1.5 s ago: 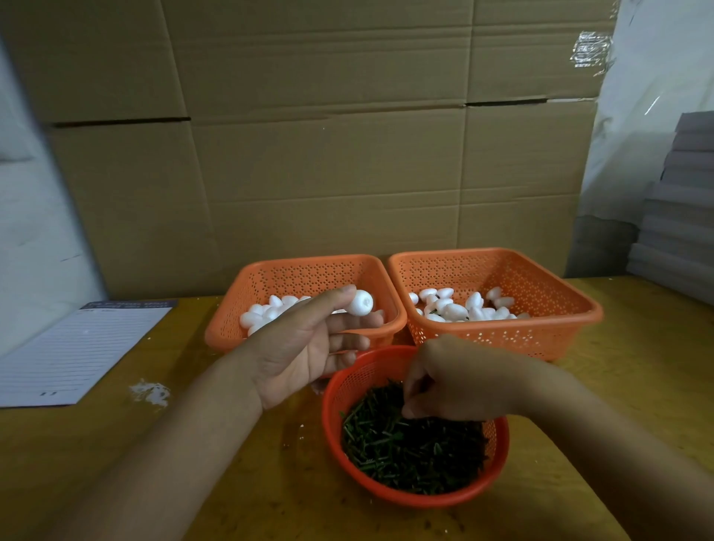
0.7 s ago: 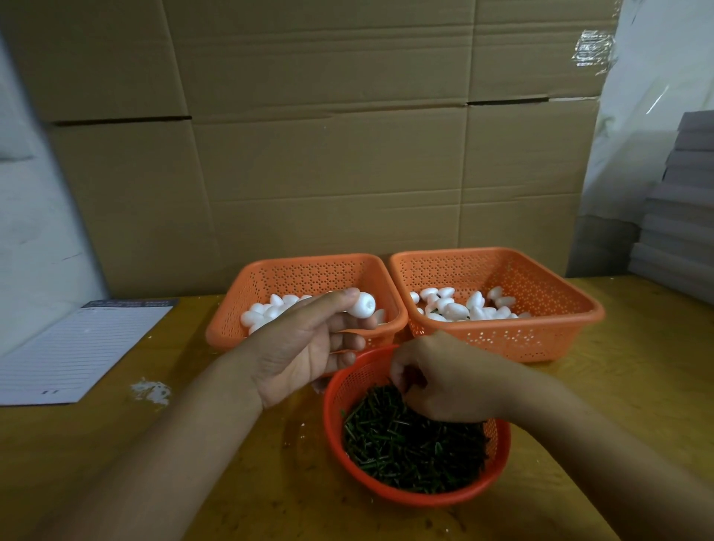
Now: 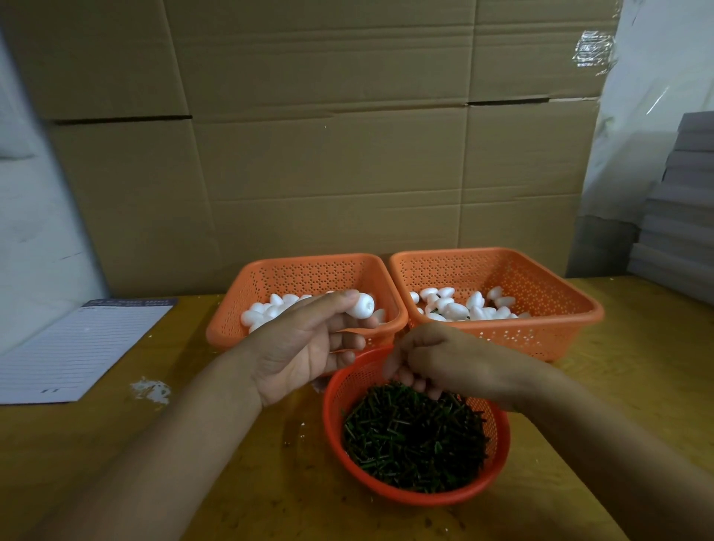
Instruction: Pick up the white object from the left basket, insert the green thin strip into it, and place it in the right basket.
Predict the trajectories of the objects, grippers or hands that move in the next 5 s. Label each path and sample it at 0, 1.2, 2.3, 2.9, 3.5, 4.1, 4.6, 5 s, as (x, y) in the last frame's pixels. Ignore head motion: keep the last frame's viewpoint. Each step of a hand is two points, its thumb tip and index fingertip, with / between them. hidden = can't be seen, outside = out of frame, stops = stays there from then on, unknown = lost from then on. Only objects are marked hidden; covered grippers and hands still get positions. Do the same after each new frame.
white foam egg: (361, 306) (373, 310) (376, 309) (375, 311) (378, 300) (378, 303) (374, 296) (377, 290)
left hand: (362, 297)/(376, 309) (376, 323)/(383, 300) (378, 320)/(383, 302) (381, 317)/(386, 305) (376, 310)/(376, 290) (381, 309)/(374, 289) (365, 301)/(373, 286) (370, 296)/(372, 281)
right hand: (410, 359)/(388, 381) (407, 306)/(404, 304) (392, 297)/(396, 320) (392, 299)/(392, 319) (375, 330)/(375, 343) (371, 328)/(376, 339) (376, 320)/(362, 332) (372, 318)/(363, 324)

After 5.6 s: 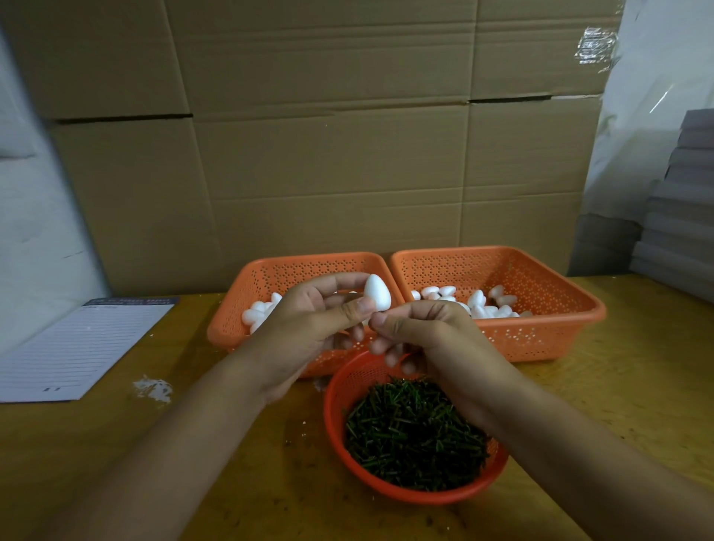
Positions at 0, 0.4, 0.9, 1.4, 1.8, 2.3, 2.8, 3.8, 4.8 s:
left hand: (373, 304)/(381, 281) (376, 299)/(375, 277) (375, 306)/(375, 278) (377, 298)/(375, 270) (377, 302)/(382, 281) (376, 302)/(375, 280) (325, 279)/(337, 269) (293, 279)/(301, 264) (294, 322)/(294, 316)
right hand: (371, 321)/(368, 336) (372, 314)/(363, 331) (379, 316)/(371, 333) (378, 313)/(370, 325) (377, 314)/(372, 328) (377, 313)/(371, 327) (383, 305)/(376, 319) (390, 376)/(379, 368) (389, 443)/(370, 411)

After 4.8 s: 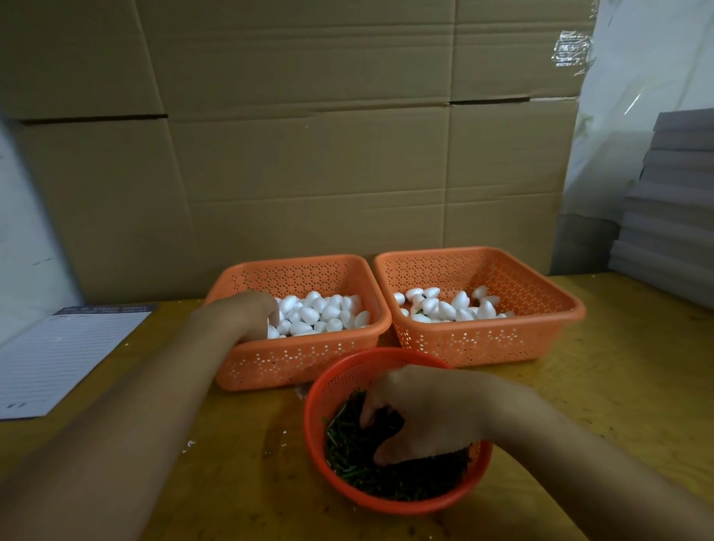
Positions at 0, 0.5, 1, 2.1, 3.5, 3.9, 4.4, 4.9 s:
white foam egg: hidden (284, 305) (330, 296) (346, 303) (351, 307) (354, 311) stops
left hand: (275, 328)/(276, 322) (287, 313)/(301, 297) (342, 303)/(339, 290) (350, 301)/(359, 288) (352, 320)/(359, 289) (357, 322)/(360, 294) stops
right hand: (371, 451)/(352, 418) (372, 454)/(353, 419) (370, 454)/(355, 426) (367, 430)/(355, 431) (385, 306)/(371, 303) (392, 293)/(379, 296) (387, 296)/(371, 301) (379, 303)/(371, 307)

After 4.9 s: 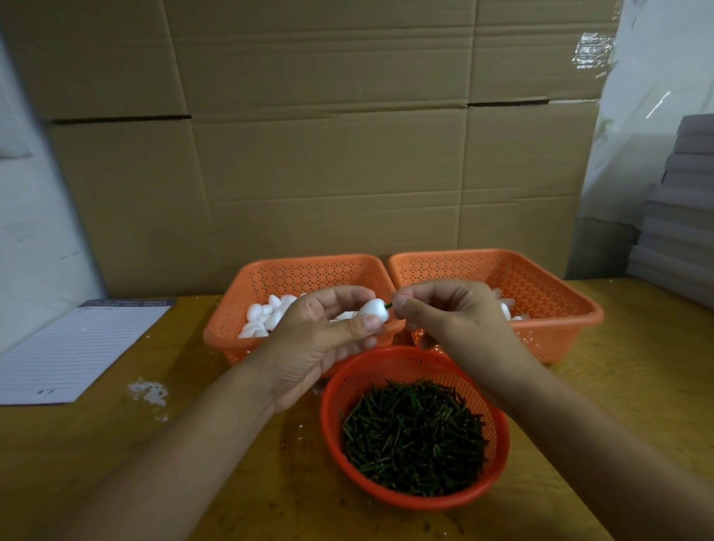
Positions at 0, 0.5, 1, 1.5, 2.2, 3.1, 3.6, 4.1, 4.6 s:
white foam egg: (374, 311) (373, 312) (376, 313) (374, 305) (372, 297) (378, 300) (379, 299) (376, 296) (475, 270)
green thin strip: (389, 306) (388, 307) hidden hidden hidden hidden hidden hidden (490, 277)
left hand: (379, 320)/(376, 295) (380, 321)/(376, 296) (379, 311)/(373, 292) (385, 311)/(377, 294) (365, 303)/(379, 290) (382, 314)/(385, 288) (379, 310)/(384, 294) (376, 306)/(377, 288) (283, 287)/(296, 274)
right hand: (397, 302)/(389, 305) (395, 303)/(388, 309) (370, 342)/(368, 355) (373, 328)/(374, 342) (374, 322)/(365, 337) (377, 326)/(375, 342) (374, 322)/(378, 341) (382, 315)/(379, 329) (502, 283)/(496, 295)

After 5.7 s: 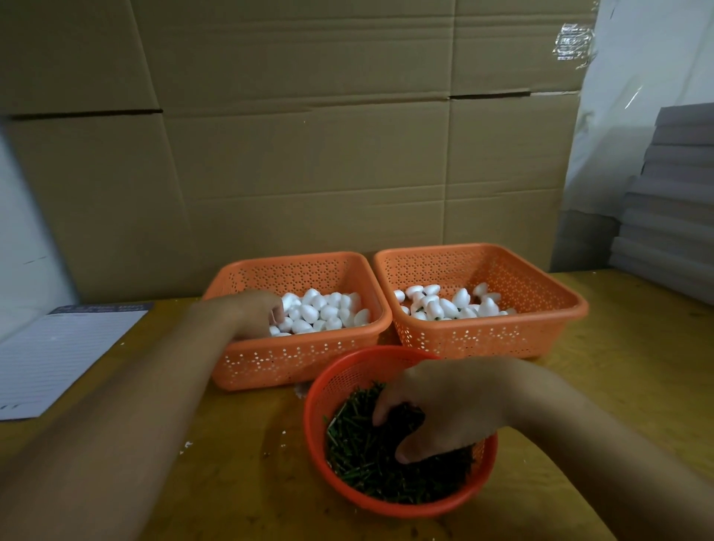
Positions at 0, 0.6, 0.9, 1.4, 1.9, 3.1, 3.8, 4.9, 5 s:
white foam egg: hidden (277, 307) (313, 291) (343, 321) (338, 313) (332, 297) (324, 288) (342, 298) (342, 298)
green thin strip: hidden hidden hidden hidden hidden hidden (372, 316) (370, 292) (369, 292)
left hand: (275, 335)/(285, 320) (283, 318)/(287, 300) (330, 302)/(324, 281) (359, 341)/(353, 307) (334, 298)/(354, 303) (333, 298)/(345, 291) (332, 288)/(346, 280) (339, 307)/(338, 282) (340, 309)/(339, 284)
right hand: (393, 452)/(364, 418) (388, 442)/(365, 419) (385, 437)/(364, 416) (385, 436)/(363, 417) (384, 433)/(363, 416) (377, 387)/(361, 391) (368, 325)/(356, 327) (385, 291)/(381, 284) (384, 292)/(380, 285)

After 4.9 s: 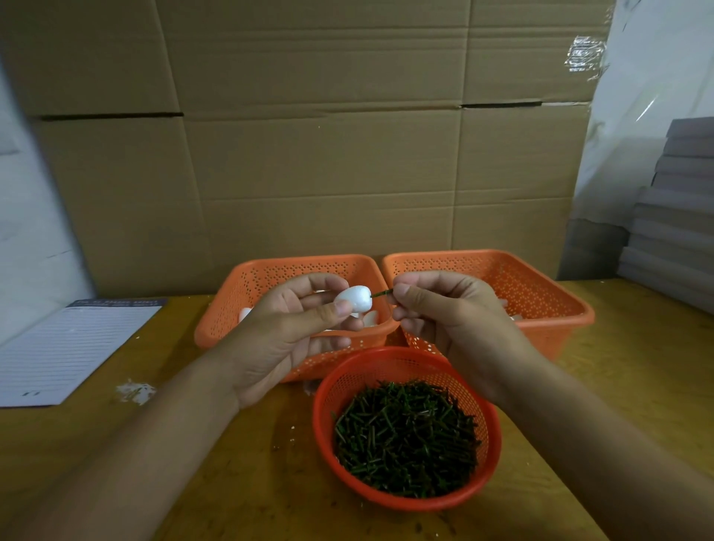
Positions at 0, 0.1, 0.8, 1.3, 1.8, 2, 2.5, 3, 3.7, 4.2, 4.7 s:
white foam egg: (355, 299) (354, 299) (359, 302) (363, 302) (364, 298) (368, 291) (363, 294) (364, 289) (364, 292) (363, 294) (358, 290)
green thin strip: (382, 293) (381, 293) (379, 301) (382, 301) (360, 321) (365, 314) (363, 318) (365, 313) (363, 315) (363, 318) (363, 312)
left hand: (352, 307)/(351, 284) (353, 308)/(352, 285) (359, 308)/(357, 290) (360, 311)/(358, 291) (361, 298)/(359, 281) (359, 298)/(359, 277) (360, 304)/(373, 288) (360, 302)/(367, 278) (358, 302)/(379, 290) (361, 306)/(372, 286) (359, 307)/(363, 281)
right hand: (396, 293)/(392, 287) (396, 294)/(391, 287) (383, 302)/(379, 300) (385, 297)/(380, 304) (358, 329)/(353, 335) (361, 323)/(357, 330) (362, 327)/(355, 341) (365, 318)/(360, 334) (361, 326)/(354, 344) (361, 325)/(354, 346) (369, 316)/(359, 331)

